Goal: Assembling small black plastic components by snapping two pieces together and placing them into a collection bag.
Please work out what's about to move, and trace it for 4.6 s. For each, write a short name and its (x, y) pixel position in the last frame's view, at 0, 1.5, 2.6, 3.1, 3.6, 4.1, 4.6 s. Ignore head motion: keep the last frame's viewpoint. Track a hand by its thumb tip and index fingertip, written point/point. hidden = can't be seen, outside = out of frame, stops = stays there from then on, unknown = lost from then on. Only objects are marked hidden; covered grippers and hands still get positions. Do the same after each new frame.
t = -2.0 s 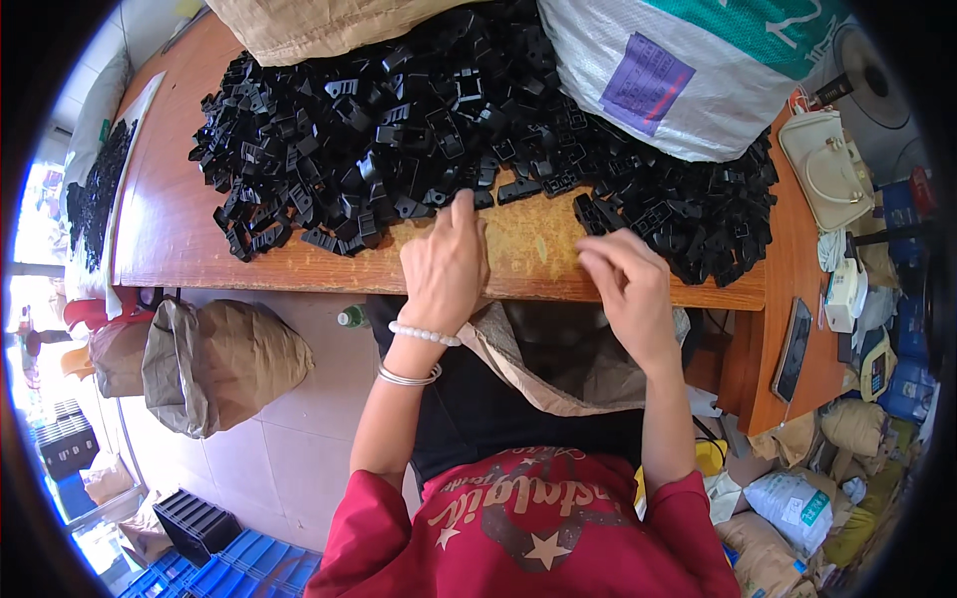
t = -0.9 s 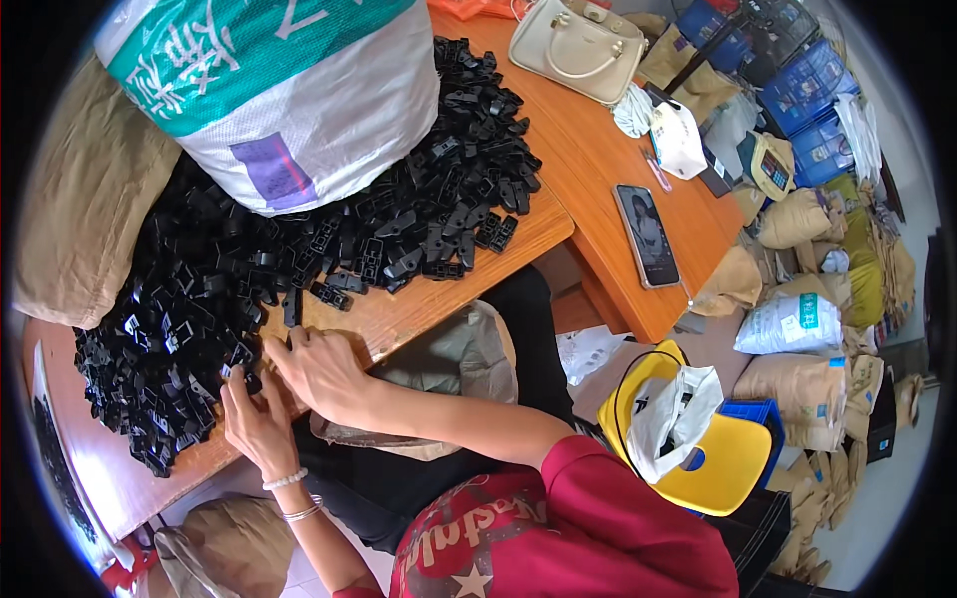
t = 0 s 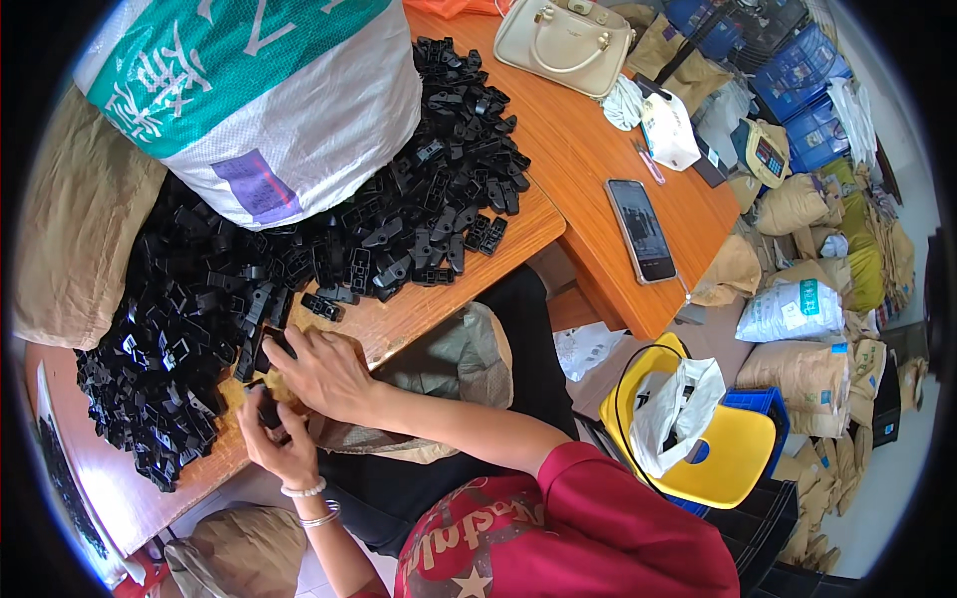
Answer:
brown paper collection bag: (434, 381) (434, 381) (434, 381) (434, 381) (434, 381) (423, 405) (439, 398)
black plastic frame piece: (266, 407) (239, 402) (277, 414) (308, 402) (335, 409) hidden hidden
black plastic insert piece: (278, 342) (307, 343) (307, 358) (323, 360) (346, 395) hidden hidden
left hand: (276, 404)/(252, 387) (245, 397)/(231, 384) (289, 415)/(270, 400) (324, 409)/(300, 390) (347, 416)/(334, 385) (433, 481)/(412, 458) (459, 524)/(462, 504)
right hand: (291, 370)/(270, 336) (318, 356)/(312, 325) (333, 369)/(309, 343) (346, 355)/(322, 345) (358, 398)/(325, 379) (478, 399)/(475, 393) (408, 361)/(404, 355)

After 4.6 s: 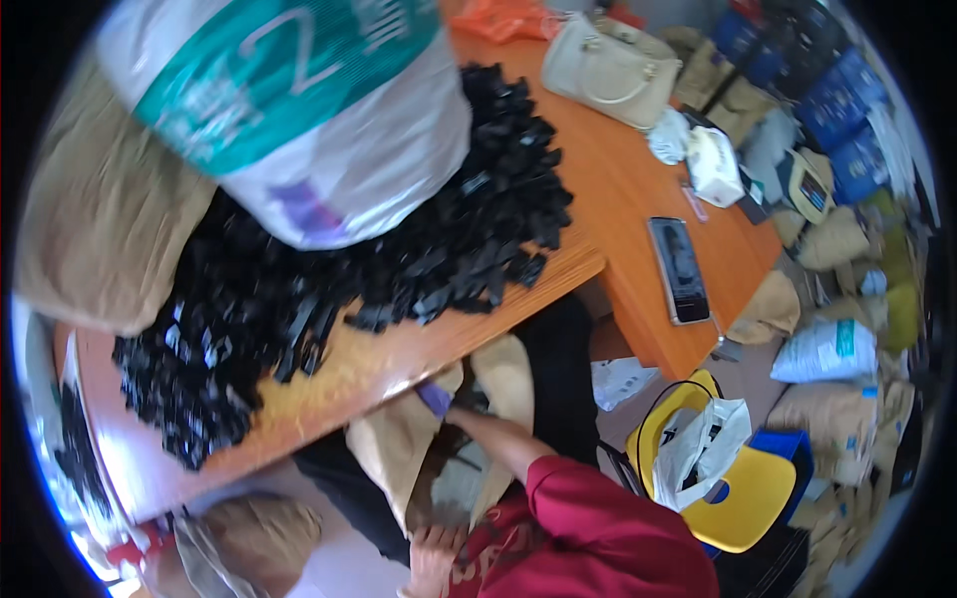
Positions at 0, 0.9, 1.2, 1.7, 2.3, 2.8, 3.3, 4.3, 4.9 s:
brown paper collection bag: (446, 441) (446, 472) (431, 461) (421, 449) stops
black plastic frame piece: hidden hidden hidden hidden hidden hidden (285, 436) (295, 418) (324, 432)
black plastic insert piece: hidden hidden hidden hidden hidden (334, 353) (331, 353) (319, 367) (337, 411)
pile of black plastic frame pieces: (202, 351) (202, 351) (202, 351) (182, 420) (194, 403) (203, 404) (213, 393) stops
left hand: (458, 548)/(460, 530) (380, 481)/(361, 466) (405, 506)/(387, 501) (191, 480)/(164, 471) (215, 443)/(192, 437) (214, 469)/(196, 461) (310, 457)/(263, 455) (297, 434)/(283, 422) (342, 440)/(339, 422)
right hand: (419, 410)/(416, 405) (412, 475)/(411, 471) (405, 474)/(409, 465) (313, 492)/(294, 485) (255, 469)/(236, 460) (275, 465)/(253, 455) (343, 373)/(329, 359) (335, 389)/(324, 363) (345, 430)/(332, 417)

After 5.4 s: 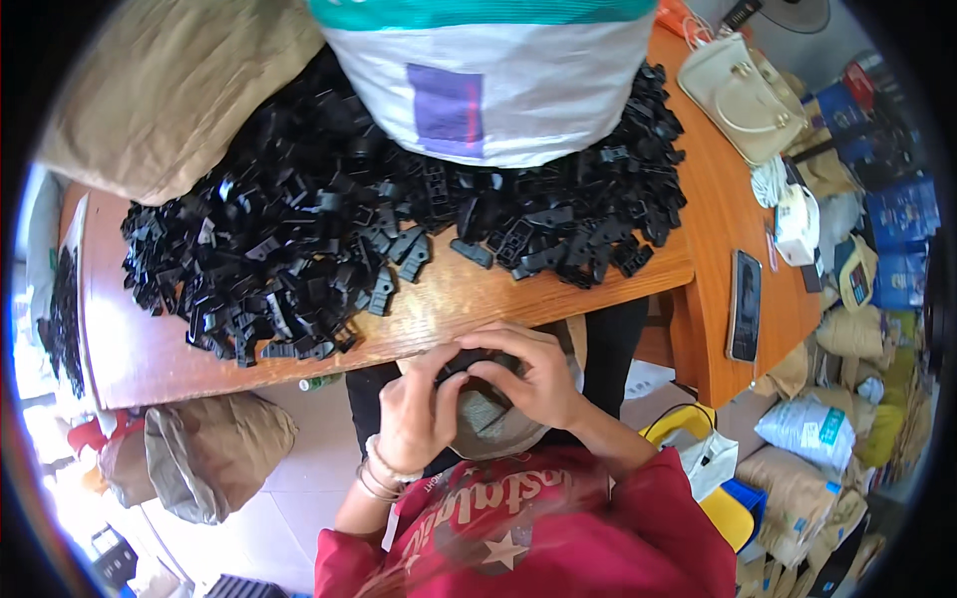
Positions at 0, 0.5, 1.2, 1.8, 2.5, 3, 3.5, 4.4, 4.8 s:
black plastic frame piece: hidden (416, 242) (446, 329) (455, 340) hidden hidden hidden hidden hidden
black plastic insert piece: (473, 253) (467, 263) (477, 318) (472, 332) hidden hidden hidden hidden hidden
black plastic frame piece: hidden hidden hidden hidden (374, 278) (396, 283) (403, 297) (417, 318) (426, 326)
black plastic insert piece: hidden hidden (470, 248) (470, 248) (449, 252) (450, 281) (439, 307) (443, 322) (447, 327)
left hand: (461, 379)/(452, 346) (423, 280)/(418, 259) (464, 342)/(460, 309) (469, 355)/(460, 301) (374, 289)/(366, 271) (384, 292)/(376, 280) (395, 305)/(394, 290) (417, 327)/(421, 322) (429, 336)/(432, 316)
right hand: (476, 371)/(466, 342) (481, 286)/(485, 256) (496, 326)/(491, 301) (478, 343)/(477, 313) (458, 280)/(468, 243) (445, 294)/(465, 271) (430, 324)/(436, 290) (450, 332)/(452, 300) (454, 344)/(452, 311)

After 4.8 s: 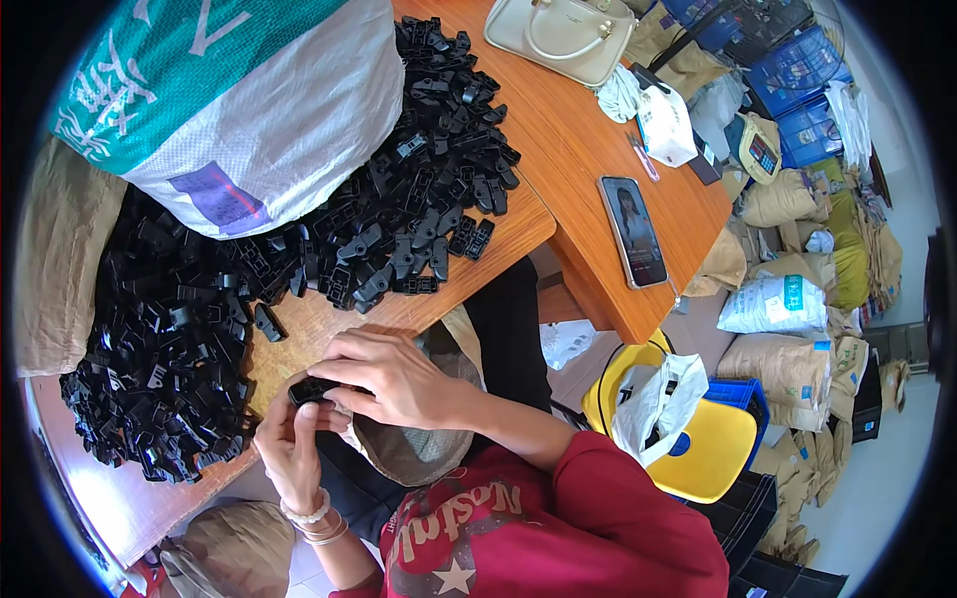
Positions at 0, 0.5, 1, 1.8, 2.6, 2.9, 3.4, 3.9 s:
black plastic frame piece: (305, 392) (334, 405) hidden hidden hidden hidden hidden hidden
black plastic insert piece: (318, 387) (341, 401) hidden hidden hidden hidden hidden hidden
black plastic frame piece: hidden hidden hidden hidden (270, 436) (276, 418) (282, 419) (295, 419)
black plastic insert piece: hidden hidden hidden hidden hidden (296, 352) (317, 342) (313, 409)
left hand: (312, 399)/(311, 379) (343, 413)/(322, 383) (285, 353)/(264, 339) (259, 416)/(237, 412) (271, 415)/(264, 424) (289, 425)/(282, 425) (301, 411)/(269, 397) (308, 419)/(299, 403)
right hand: (335, 399)/(319, 370) (361, 401)/(337, 382) (397, 307)/(388, 284) (334, 337)/(304, 314) (331, 359)/(312, 329) (311, 369)/(302, 338) (326, 365)/(314, 348) (324, 421)/(304, 391)

